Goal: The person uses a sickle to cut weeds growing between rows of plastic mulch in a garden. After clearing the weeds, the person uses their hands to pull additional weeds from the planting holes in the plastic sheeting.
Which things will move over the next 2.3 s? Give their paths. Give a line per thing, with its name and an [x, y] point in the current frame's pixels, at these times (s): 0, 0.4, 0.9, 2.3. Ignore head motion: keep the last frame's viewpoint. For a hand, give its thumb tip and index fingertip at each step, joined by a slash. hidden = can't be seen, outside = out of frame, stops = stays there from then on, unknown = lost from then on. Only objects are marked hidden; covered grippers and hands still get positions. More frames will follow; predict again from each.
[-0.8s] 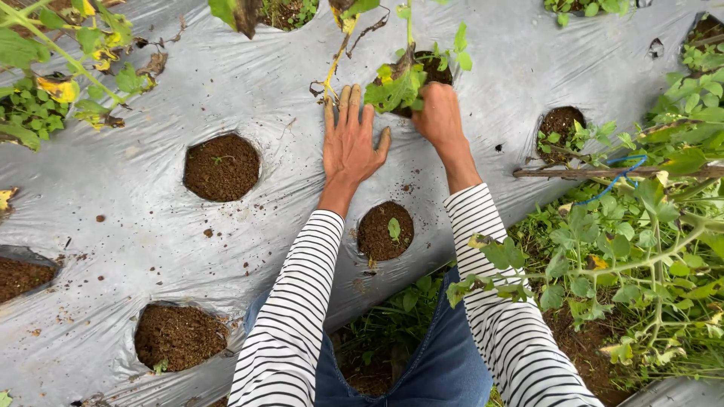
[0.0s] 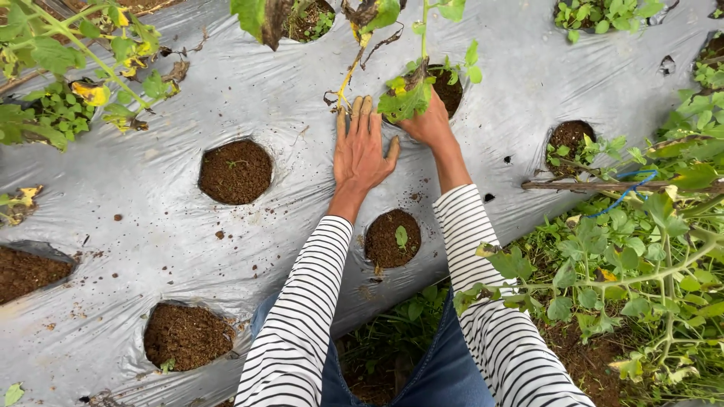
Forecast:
right hand: [389, 110]/[405, 86] [428, 108]/[437, 111] [418, 112]/[428, 104] [421, 120]/[426, 98]

